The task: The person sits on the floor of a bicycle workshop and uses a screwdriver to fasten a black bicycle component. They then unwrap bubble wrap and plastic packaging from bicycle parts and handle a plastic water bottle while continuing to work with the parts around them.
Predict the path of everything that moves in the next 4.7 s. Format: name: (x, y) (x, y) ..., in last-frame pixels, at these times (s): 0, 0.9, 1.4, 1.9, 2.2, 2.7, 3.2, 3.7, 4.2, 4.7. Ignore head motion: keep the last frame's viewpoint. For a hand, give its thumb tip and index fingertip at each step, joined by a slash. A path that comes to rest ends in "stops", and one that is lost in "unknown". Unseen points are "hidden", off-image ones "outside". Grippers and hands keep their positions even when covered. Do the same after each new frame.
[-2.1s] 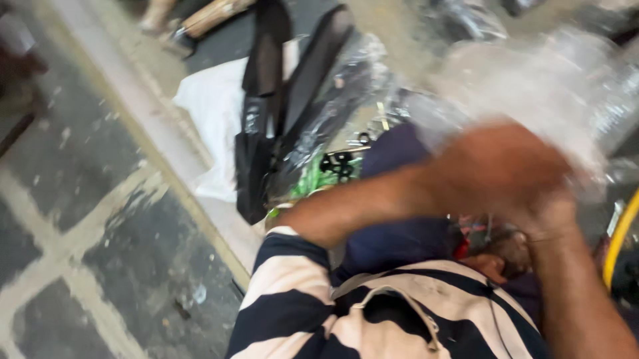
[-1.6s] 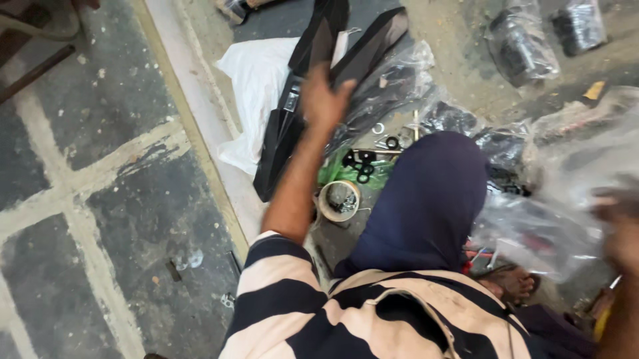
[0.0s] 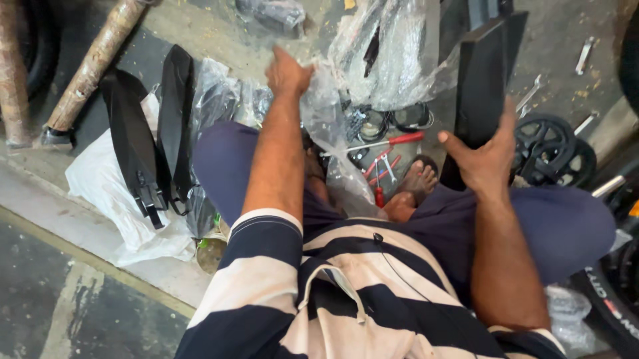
black plastic mudguard: (484, 80) (604, 51) (490, 160) (472, 146) (449, 173) (443, 192) (435, 162) (398, 63) (323, 109) (326, 105)
long clear plastic sleeve: (327, 135) outside (352, 52) (344, 37) (343, 30) (335, 48) (380, 70) (393, 43) (296, 74) (320, 80)
left hand: (317, 53)/(280, 34) outside (327, 67)/(330, 62) (343, 79)/(330, 63) (336, 81)/(325, 72) (368, 88)/(378, 69) (440, 144)/(450, 131) (377, 116)/(347, 66) (371, 187)/(375, 136) (335, 219)/(340, 173)
right hand: (440, 135)/(503, 95) (554, 218)/outside (574, 233)/(621, 190) (512, 226)/(569, 168) (489, 233)/(511, 182) (480, 230)/(483, 193) (438, 198)/(481, 156) (362, 179)/(404, 127) (369, 126)/(370, 96) (340, 187)/(337, 157)

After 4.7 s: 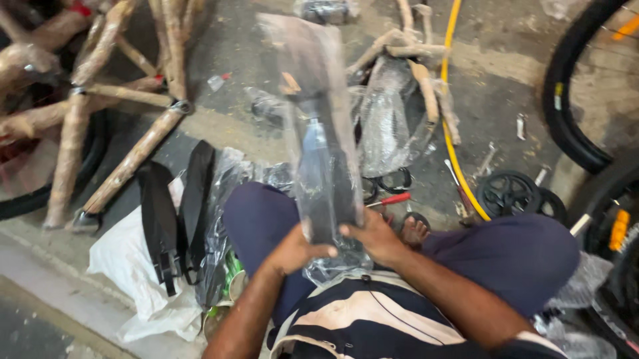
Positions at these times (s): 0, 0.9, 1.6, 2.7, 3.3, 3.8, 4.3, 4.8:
black plastic mudguard: (324, 160) (344, 134) (363, 144) hidden (174, 247) (158, 240) stops
long clear plastic sleeve: (319, 145) (344, 139) (355, 159) hidden (163, 208) (171, 236) stops
small plastic-wrapped bicycle part: (297, 84) (297, 84) (297, 84) (297, 84) (297, 84) (297, 84) (301, 73) (317, 30)
left hand: (339, 254)/(340, 218) (312, 102)/(325, 107) (367, 161)/(369, 146) unknown
right hand: (341, 227)/(336, 206) (353, 236)/(346, 221) (366, 149)/(395, 68) (362, 229)/(366, 225) (363, 225)/(363, 213) (348, 217)/(349, 209) (347, 174)/(351, 157) (347, 107)/(378, 76)

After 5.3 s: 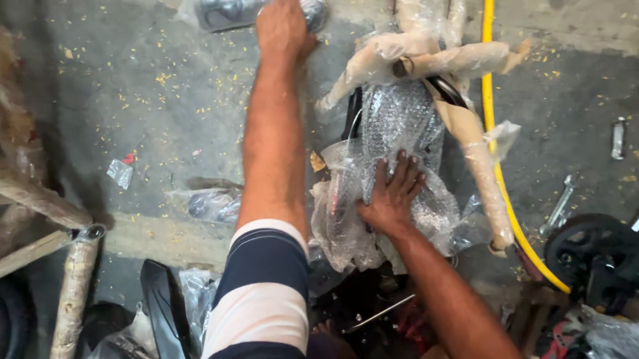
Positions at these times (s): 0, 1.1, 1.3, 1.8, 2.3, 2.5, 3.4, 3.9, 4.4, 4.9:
translucent water bottle: (240, 12) (439, 237) (478, 252) (469, 263) (411, 281) (410, 286) (411, 346) (408, 344) (414, 342) (410, 316)
small clear plastic bag: (230, 13) (467, 334) (517, 340) (507, 350) outside outside outside outside outside outside
right hand: (354, 200)/(383, 153) outside outside outside outside outside outside outside outside outside

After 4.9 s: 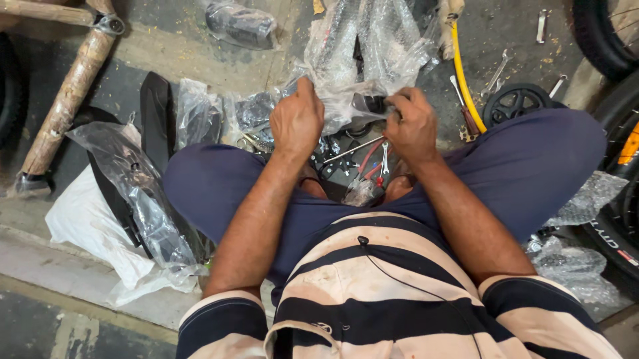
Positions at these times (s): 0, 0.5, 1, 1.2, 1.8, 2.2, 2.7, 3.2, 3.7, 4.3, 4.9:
translucent water bottle: (364, 105) (364, 111) (362, 122) (357, 120) (366, 93) (349, 95) (376, 109) (364, 93) (346, 94) (342, 93) (344, 102)
small clear plastic bag: (341, 105) (362, 107) (362, 130) (357, 120) (373, 87) (355, 89) (302, 84) (350, 158) (349, 159) (344, 161) (331, 176)
black bottle cage: hidden hidden hidden hidden (350, 92) (336, 91) (360, 105) (346, 83) (328, 85) (322, 84) (324, 81)
black bottle cap: hidden hidden hidden hidden hidden hidden (418, 117) (415, 109) (392, 112) (397, 111) (387, 79)
left hand: (316, 97)/(310, 95) (368, 122)/(359, 85) (360, 105)/(353, 105) (352, 97)/(346, 96) (312, 59)/(322, 54) (301, 61)/(302, 60) (234, 58)/(235, 54) (338, 74)/(325, 54) (319, 70)/(317, 65) (308, 70)/(308, 65) (297, 62)/(335, 72)
right hand: (394, 110)/(388, 98) (387, 117)/(371, 106) (374, 119)/(369, 105) (353, 141)/(364, 96) (419, 90)/(394, 77) (379, 129)/(377, 104) (411, 134)/(407, 106) (400, 132)/(403, 91) (375, 134)/(400, 89) (376, 135)/(400, 93) (368, 92)/(389, 45)

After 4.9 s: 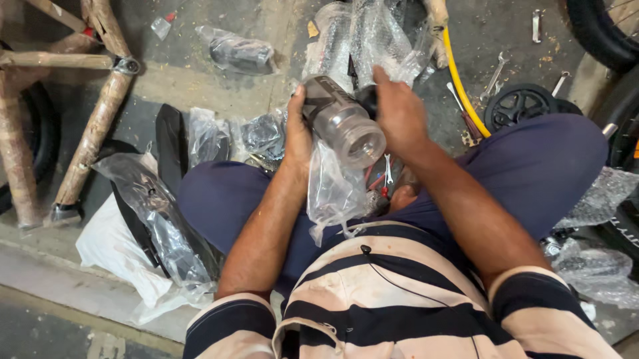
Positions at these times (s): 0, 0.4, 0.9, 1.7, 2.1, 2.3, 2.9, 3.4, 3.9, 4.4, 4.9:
translucent water bottle: (341, 120) (307, 103) (342, 108) (295, 75) (295, 74) (297, 73) (329, 85) (333, 102) (410, 95) (438, 76) (412, 180)
small clear plastic bag: (334, 189) (326, 177) (325, 156) (322, 122) (320, 120) (321, 121) (328, 151) (326, 157) (356, 181) (340, 131) (325, 102)
black bottle cage: (321, 102) (283, 88) (327, 98) (272, 73) (275, 74) (279, 74) (307, 76) (291, 86) (340, 121) hidden hidden
black bottle cap: (367, 100) (319, 76) (319, 76) hidden hidden hidden hidden hidden hidden hidden hidden
tiny zip bag of screws: hidden hidden hidden (389, 116) (411, 102) (412, 102) hidden hidden hidden hidden hidden
left hand: (295, 87)/(331, 93) (257, 82)/(298, 76) (359, 122)/(312, 69) (254, 66)/(242, 48) (260, 66)/(240, 48) (265, 65)/(242, 46) (295, 68)/(275, 53) (273, 73)/(268, 65) (337, 98)/(325, 114) (285, 72)/(302, 75) (248, 53)/(271, 44)
right hand: (366, 107)/(380, 63) (342, 106)/(349, 69) (384, 100)/(347, 101) (437, 80)/(375, 87) (467, 67)/(390, 59) (470, 66)/(390, 57) (401, 88)/(401, 100) (362, 114)/(372, 94) (422, 110)/(444, 95) (466, 101)/(473, 84) (459, 180)/(430, 136)

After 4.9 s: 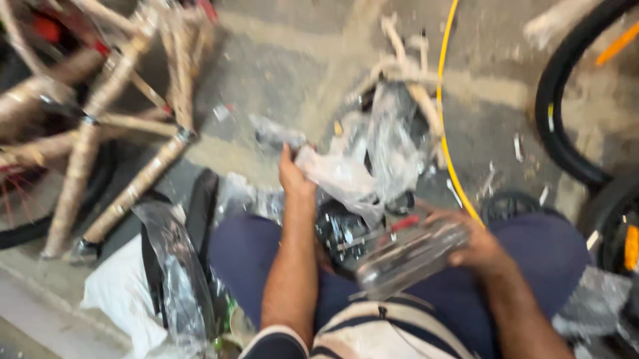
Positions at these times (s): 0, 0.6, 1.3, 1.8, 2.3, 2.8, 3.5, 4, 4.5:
translucent water bottle: (411, 257) (384, 242) (391, 248) (435, 245) (386, 250) (399, 200) (384, 203) (383, 199) (376, 200)
small clear plastic bag: (341, 182) (362, 203) (387, 229) (382, 201) (388, 208) (375, 217) (353, 212) (360, 221) (369, 224)
left hand: (284, 140)/(304, 136) (324, 156)/(313, 147) (367, 212)/(371, 208) (351, 216)/(373, 188) (366, 209)/(373, 195) (356, 203)/(358, 193) (343, 190)/(336, 177) (339, 186)/(331, 179) (340, 192)/(336, 176)
right hand: (454, 261)/(428, 220) (405, 263)/(396, 218) (404, 281)/(386, 253) (453, 282)/(470, 230) (414, 282)/(422, 232) (412, 248)/(435, 212) (398, 243)/(406, 195) (409, 233)/(401, 186) (411, 232)/(389, 191)

